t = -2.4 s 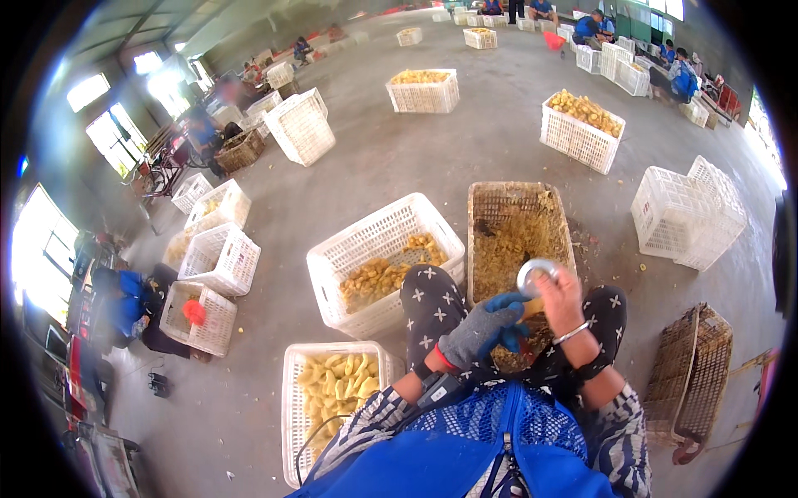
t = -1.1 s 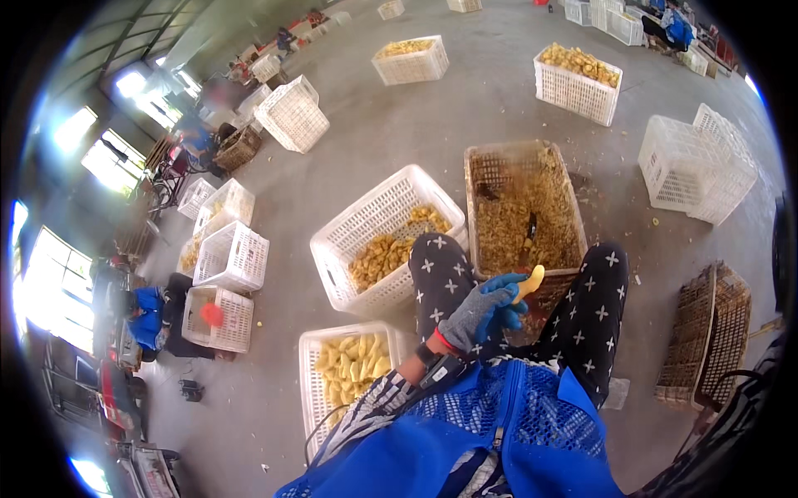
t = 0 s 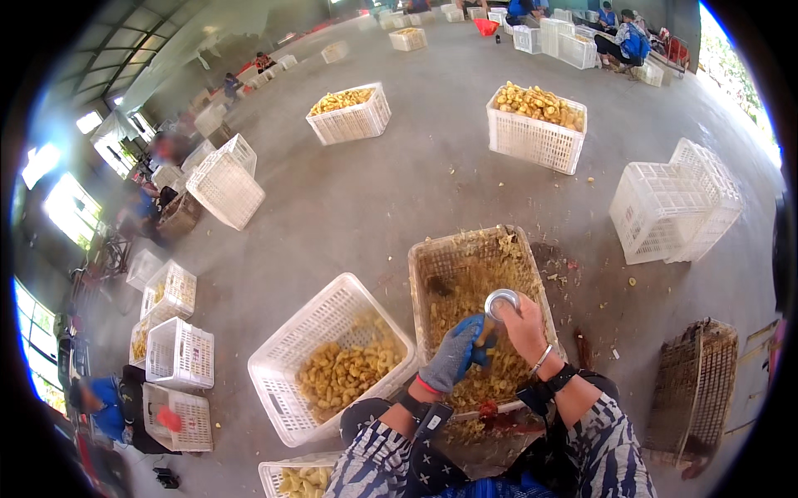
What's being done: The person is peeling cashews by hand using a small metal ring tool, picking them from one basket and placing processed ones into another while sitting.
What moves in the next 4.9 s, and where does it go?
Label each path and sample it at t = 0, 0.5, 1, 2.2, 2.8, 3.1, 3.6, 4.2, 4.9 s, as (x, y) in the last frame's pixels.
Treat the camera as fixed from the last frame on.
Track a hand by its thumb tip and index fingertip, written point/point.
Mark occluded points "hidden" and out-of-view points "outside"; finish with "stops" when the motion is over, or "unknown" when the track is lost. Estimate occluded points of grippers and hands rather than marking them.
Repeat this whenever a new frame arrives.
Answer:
round metal ring peeler: (503, 305) (477, 320) (498, 300) (518, 294) (520, 285) (488, 312) (488, 304) (497, 301) (516, 291)
long curved yellow ginger piece: (485, 329) (472, 304) (464, 331) (463, 324) (460, 323) (461, 322) (463, 320) (462, 320) (468, 325)
left hand: (478, 321)/(490, 320) (456, 309)/(466, 313) (452, 319)/(463, 326) (449, 315)/(471, 327) (450, 311)/(469, 324) (470, 318)/(479, 323) (449, 307)/(466, 319) (447, 307)/(466, 322) (460, 311)/(476, 321)
right hand: (498, 306)/(497, 305) (476, 320)/(481, 318) (493, 298)/(498, 301) (515, 289)/(520, 294) (510, 289)/(509, 291) (488, 310)/(489, 313) (488, 304)/(496, 309) (497, 297)/(493, 301) (507, 289)/(513, 291)

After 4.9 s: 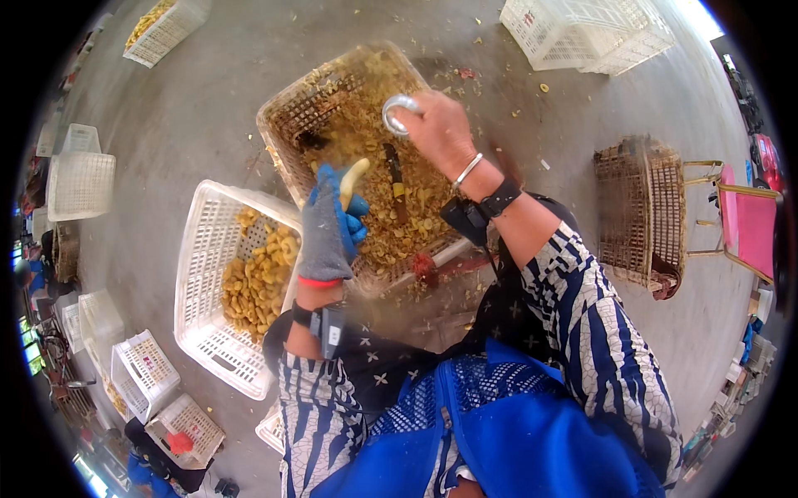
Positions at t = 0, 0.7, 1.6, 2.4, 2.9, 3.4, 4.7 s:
round metal ring peeler: (401, 115) (368, 157) (407, 119) (370, 148) (376, 149) (367, 153) (393, 134)
left hand: (330, 168)/(359, 171) (332, 171)/(363, 177) (317, 168)/(352, 177) (319, 173)/(350, 178) (315, 178)/(339, 180) (319, 174)/(346, 180) (344, 198)/(347, 173)
right hand: (387, 116)/(398, 116) (362, 159)/(366, 165) (400, 116)/(405, 126) (360, 138)/(356, 143) (370, 148)/(370, 152) (365, 152)/(365, 147) (386, 131)/(386, 132)

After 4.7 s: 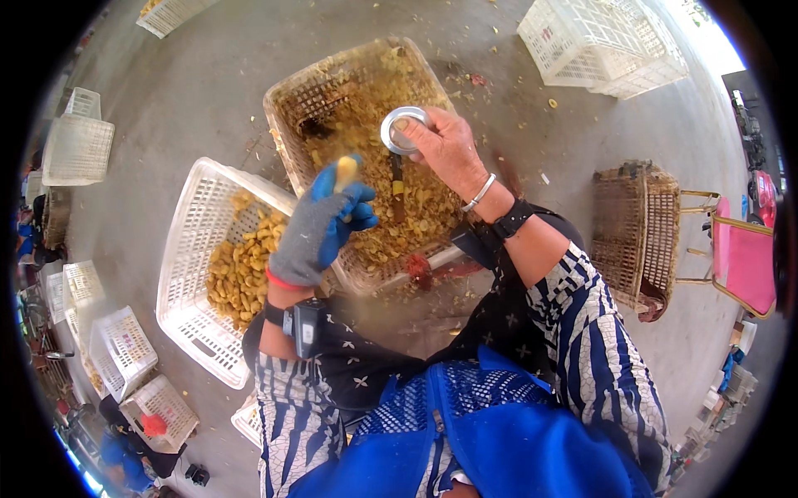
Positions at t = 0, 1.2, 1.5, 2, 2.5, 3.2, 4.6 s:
round metal ring peeler: (405, 129) (358, 178) (397, 129) (485, 108) (506, 154) (385, 174) (402, 131)
long curved yellow ginger piece: (344, 173) hidden hidden (393, 148) (400, 174) (358, 169) (348, 194)
left hand: (349, 188)/(354, 163) (325, 172)/(348, 178) (323, 173)/(347, 174) (382, 169)/(377, 165) (396, 181)/(390, 173) (385, 186)/(373, 154) (352, 215)/(348, 212)
right hand: (400, 126)/(398, 126) (351, 177)/(367, 174) (394, 121)/(396, 128) (487, 117)/(477, 118) (512, 144)/(497, 147) (390, 161)/(362, 163) (393, 128)/(394, 127)

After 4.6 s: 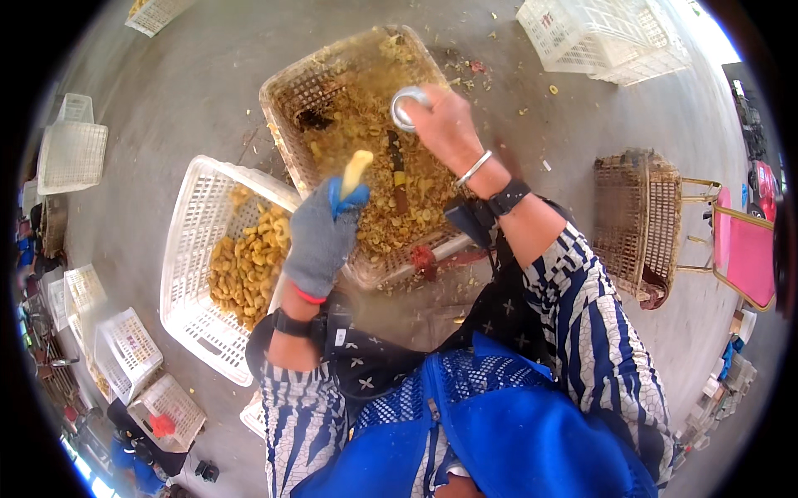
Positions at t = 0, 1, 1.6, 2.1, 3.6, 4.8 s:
round metal ring peeler: (410, 108) (367, 151) (416, 93) (381, 123) (374, 122) (385, 114)
long curved yellow ginger piece: (354, 173) (358, 185) (356, 168) (352, 155) (343, 174) (352, 162)
left hand: (359, 195)/(354, 193) (375, 187)/(360, 186) (340, 174)/(364, 167) (337, 167)/(352, 158) (332, 165)/(362, 165) (334, 166)/(367, 164)
right hand: (402, 105)/(401, 104) (372, 139)/(370, 143) (407, 88)/(415, 87) (380, 118)/(382, 129) (369, 120)/(366, 119) (383, 108)/(377, 106)

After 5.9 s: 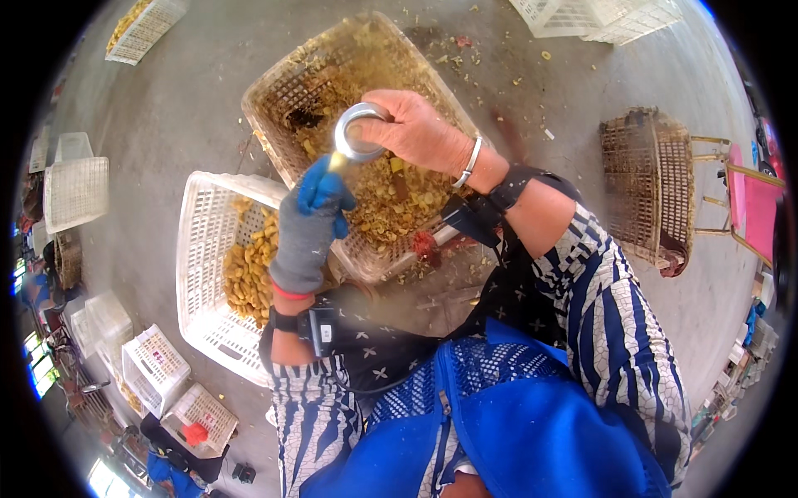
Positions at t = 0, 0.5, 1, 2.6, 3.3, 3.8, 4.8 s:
round metal ring peeler: (362, 132) (357, 146) (361, 144) (417, 208) (470, 275) (451, 272) (426, 194)
long curved yellow ginger piece: (335, 163) (334, 177) (343, 182) (380, 222) (449, 296) (411, 298) (292, 388)
left hand: (339, 180)/(341, 164) (337, 197)/(329, 167) (336, 199)/(332, 169) (400, 246)/(383, 210) (466, 317)/(441, 305) (409, 309)/(412, 283) (283, 396)/(281, 375)
right hand: (352, 134)/(354, 134) (347, 141)/(340, 138) (355, 141)/(357, 144) (412, 195)/(391, 190) (477, 262)/(442, 269) (455, 263)/(439, 261) (419, 190)/(421, 194)

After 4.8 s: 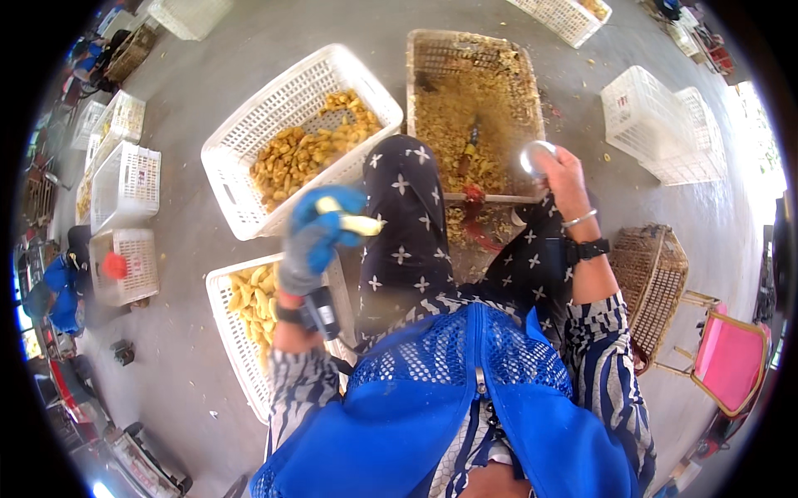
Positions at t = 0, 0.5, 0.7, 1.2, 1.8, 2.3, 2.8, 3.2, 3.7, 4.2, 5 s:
round metal ring peeler: (537, 158) (552, 150) (550, 152) (552, 161) (513, 148) (488, 132) (536, 156) (530, 173) (534, 172) (519, 187) (537, 167)
short yellow ginger piece: hidden hidden hidden hidden (306, 136) (445, 174) (490, 183) (493, 189) (500, 196) (500, 200) (507, 186)
left hand: (335, 218)/(349, 199) (277, 242)/(275, 245) (272, 188)/(274, 191) (299, 187)/(290, 192) (295, 130)/(315, 129) (442, 177)/(455, 166) (492, 195)/(491, 184) (491, 191)/(497, 178) (491, 197)/(504, 184) (500, 206)/(506, 201) (500, 206)/(497, 194)
right hand: (537, 151)/(532, 158) (553, 140)/(548, 144) (551, 143)/(546, 145) (554, 153)/(550, 156) (514, 144)/(508, 142) (486, 129)/(485, 125) (534, 155)/(534, 148) (528, 173)/(528, 161) (532, 171)/(533, 158) (521, 182)/(515, 180) (534, 170)/(530, 162)

